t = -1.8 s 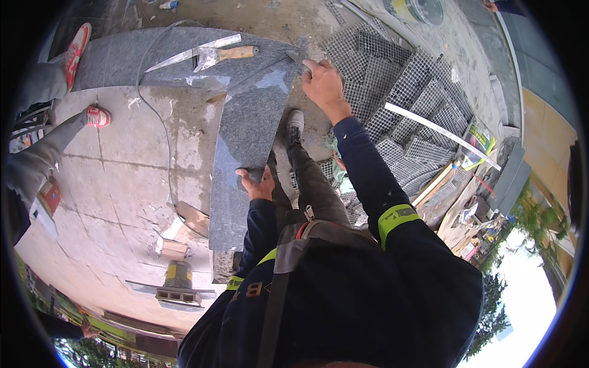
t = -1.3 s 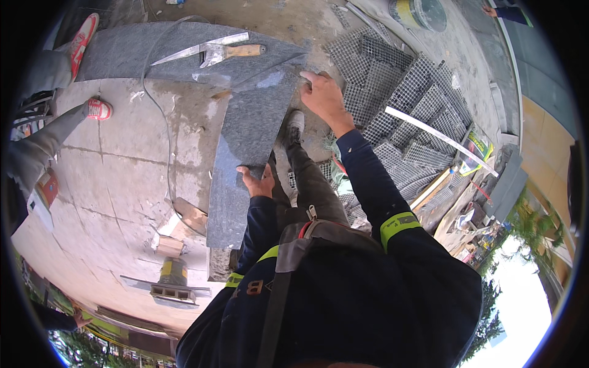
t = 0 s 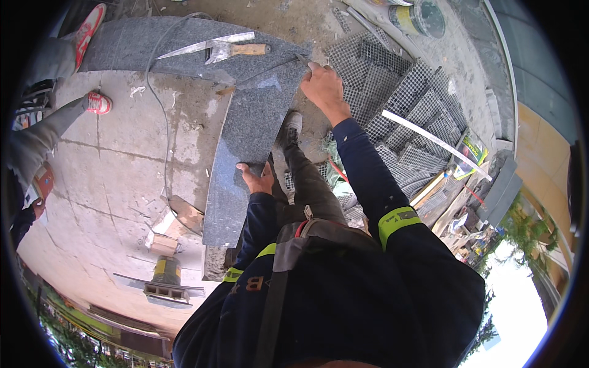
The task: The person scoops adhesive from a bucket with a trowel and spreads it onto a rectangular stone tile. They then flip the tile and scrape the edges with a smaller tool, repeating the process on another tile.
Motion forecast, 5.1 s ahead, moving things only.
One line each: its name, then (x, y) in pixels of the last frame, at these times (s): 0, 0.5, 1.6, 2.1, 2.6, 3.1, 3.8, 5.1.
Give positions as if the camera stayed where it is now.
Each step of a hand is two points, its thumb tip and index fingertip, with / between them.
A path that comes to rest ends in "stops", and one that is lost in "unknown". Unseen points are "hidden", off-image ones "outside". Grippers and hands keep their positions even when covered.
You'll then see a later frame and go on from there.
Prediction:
dark-bladed putty knife: (305, 62) (297, 65) (266, 84) (303, 57) (312, 60) (282, 71) (328, 74) (317, 53)
right hand: (308, 76)/(311, 66) (303, 80)/(303, 69) (267, 99)/(270, 92) (320, 70)/(312, 57) (325, 73)/(318, 61) (287, 88)/(290, 76) (311, 72)/(318, 70) (298, 60)/(318, 54)

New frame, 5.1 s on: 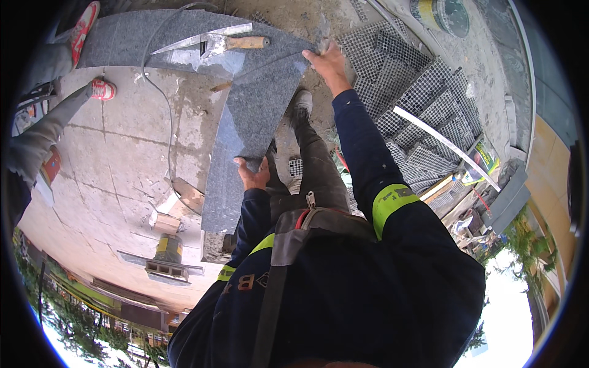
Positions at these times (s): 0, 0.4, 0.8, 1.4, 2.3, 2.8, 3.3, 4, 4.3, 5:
dark-bladed putty knife: (325, 44) (323, 42) (321, 42) (322, 45) (322, 45) (324, 46) (323, 46) (313, 64) (294, 68) (305, 65)
left hand: (234, 156)/(248, 153) (235, 156)/(249, 155) (235, 157)/(252, 156) (233, 156)/(246, 153) (233, 156)/(249, 155) (234, 155)/(249, 150) (251, 113)/(264, 110) (248, 113)/(259, 113) (249, 112)/(262, 110) (252, 112)/(262, 107)
right hand: (303, 51)/(326, 45) (304, 54)/(325, 45) (302, 51)/(322, 47) (303, 53)/(322, 52) (302, 55)/(324, 53) (304, 55)/(322, 57) (302, 57)/(321, 57) (313, 72)/(320, 63) (294, 81)/(300, 70) (305, 76)/(306, 71)

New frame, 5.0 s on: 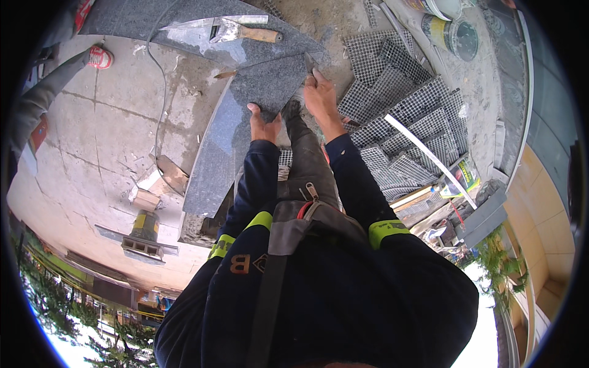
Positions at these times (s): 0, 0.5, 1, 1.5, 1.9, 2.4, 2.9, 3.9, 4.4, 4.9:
dark-bladed putty knife: (309, 66) (276, 67) (259, 72) (235, 86) (236, 83) (246, 70) (254, 64) (254, 66) stops
left hand: (248, 102)/(259, 99) (248, 104)/(262, 102) (252, 103)/(264, 99) (256, 103)/(267, 96) (242, 135)/(257, 129) (232, 149)/(246, 141) (221, 187)/(232, 201) (191, 205)/(196, 209) stops
right hand: (308, 77)/(309, 71) (277, 77)/(280, 73) (254, 91)/(269, 81) (251, 92)/(247, 83) (248, 89)/(248, 80) (250, 83)/(254, 69) (256, 80)/(262, 67) (254, 83)/(261, 70) stops

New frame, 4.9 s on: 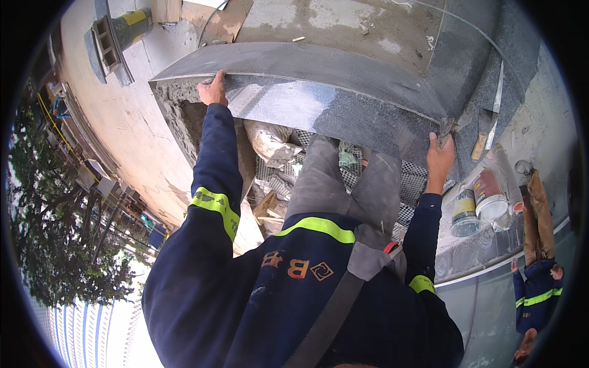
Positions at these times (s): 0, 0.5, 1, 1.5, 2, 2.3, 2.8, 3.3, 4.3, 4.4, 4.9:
dark-bladed putty knife: (445, 132) (438, 128) (435, 123) (433, 120) (433, 122) (479, 137) (489, 124) (487, 125) (342, 60) (326, 63) (303, 67)
left hand: (223, 71)/(210, 80) (223, 62)/(209, 75) (315, 131)/(310, 108) (383, 121)/(377, 125) (381, 115)/(364, 125) (382, 115)/(364, 129) (388, 119)/(365, 137) (387, 118)/(362, 138) (394, 128)/(370, 139) stops
right hand: (433, 132)/(441, 134) (430, 134)/(440, 134) (428, 130)/(440, 128) (427, 128)/(436, 129) (425, 128)/(437, 126) (471, 144)/(485, 135) (482, 138)/(488, 132) (484, 146)/(489, 133) (350, 56)/(341, 54) (333, 59)/(329, 62) (297, 61)/(300, 64)

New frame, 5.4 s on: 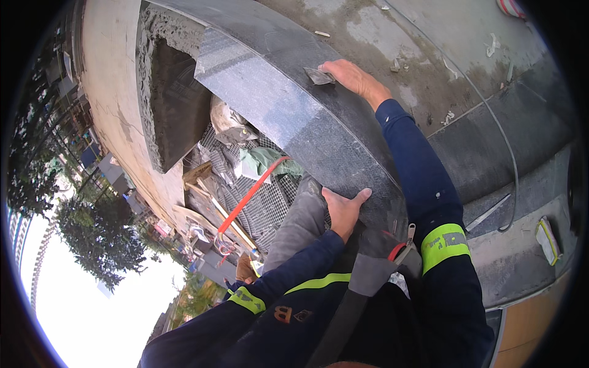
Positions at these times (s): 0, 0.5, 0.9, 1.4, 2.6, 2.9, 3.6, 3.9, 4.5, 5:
dark-bladed putty knife: (324, 75) (295, 65) (310, 67) (288, 57) (317, 80) (331, 79) (350, 92) (401, 158) (450, 256) (448, 239)
left hand: (369, 189)/(335, 182) (366, 190)/(332, 183) (369, 190)/(335, 183) (367, 187)/(337, 182) (368, 187)/(336, 181) (367, 187)/(334, 180) (364, 184)/(332, 176) (360, 179)/(328, 178) (360, 169)/(346, 164) (422, 238)/(420, 227)
right hand: (321, 64)/(324, 72) (294, 53)/(301, 61) (313, 56)/(326, 62) (299, 59)/(298, 50) (325, 91)/(313, 78) (340, 82)/(327, 73) (358, 93)/(344, 85) (481, 151)/(480, 122) (437, 248)/(451, 253) (433, 238)/(449, 243)

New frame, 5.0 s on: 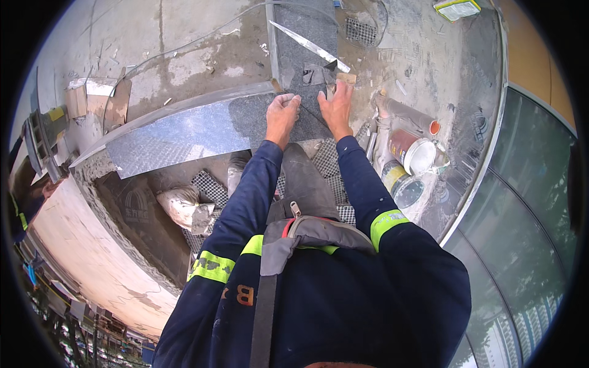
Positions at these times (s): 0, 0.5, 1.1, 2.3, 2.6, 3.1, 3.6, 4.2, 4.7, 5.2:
dark-bladed putty knife: (330, 78) (326, 74) (310, 107) (297, 47) stops
shiny putty knife with wooden handle: (322, 75) (325, 85) (351, 126) (376, 152) (384, 145) (235, 115) (151, 108) (150, 120) (139, 121) (155, 116)
left hand: (297, 98)/(294, 98) (309, 136)/(307, 137) (315, 110)/(316, 103) (291, 45)/(284, 35) (221, 130)/(212, 138) (176, 151)/(172, 175) (179, 147)/(171, 170) (175, 146)/(171, 176) (180, 148)/(171, 177) (180, 149)/(170, 176)
right hand: (325, 94)/(337, 80) (333, 87)/(333, 73) (346, 128)/(343, 118) (382, 152)/(369, 150) (383, 146)/(372, 146) (251, 122)/(245, 114) (161, 106)/(151, 109) (159, 119)/(150, 122) (152, 111)/(143, 118) (167, 108)/(158, 117)

